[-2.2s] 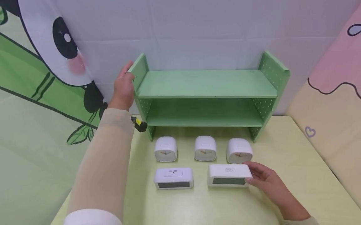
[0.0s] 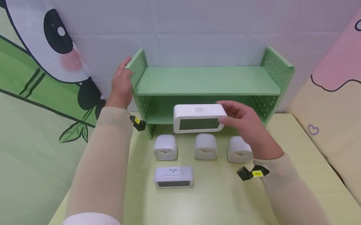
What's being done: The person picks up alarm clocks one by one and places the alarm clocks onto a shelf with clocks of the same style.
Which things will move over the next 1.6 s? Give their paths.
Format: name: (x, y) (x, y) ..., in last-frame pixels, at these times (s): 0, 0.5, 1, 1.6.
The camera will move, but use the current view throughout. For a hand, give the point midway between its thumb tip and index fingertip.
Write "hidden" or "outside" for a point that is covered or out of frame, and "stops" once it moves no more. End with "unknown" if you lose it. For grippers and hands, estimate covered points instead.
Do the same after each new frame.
white rectangular digital alarm clock: (200, 119) (190, 94) (182, 82) (177, 77)
right hand: (213, 111) (203, 87) (194, 74) (186, 71)

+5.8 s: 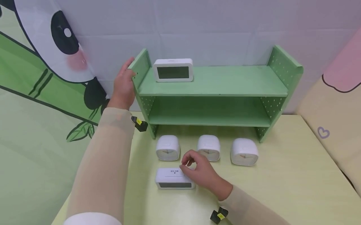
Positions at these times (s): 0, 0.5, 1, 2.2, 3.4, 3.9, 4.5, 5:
lavender-white rectangular digital alarm clock: (175, 178) (175, 178) (175, 178) (178, 176) (181, 175) (185, 169) (207, 156) (222, 151)
right hand: (177, 164) (176, 170) (176, 172) (179, 173) (183, 171) (187, 166) (210, 153) (225, 146)

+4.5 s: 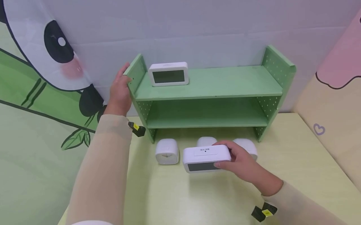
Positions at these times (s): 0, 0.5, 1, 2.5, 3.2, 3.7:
lavender-white rectangular digital alarm clock: (206, 159) (222, 152) (234, 129) (233, 76) stops
right hand: (209, 155) (224, 147) (238, 124) (235, 72) stops

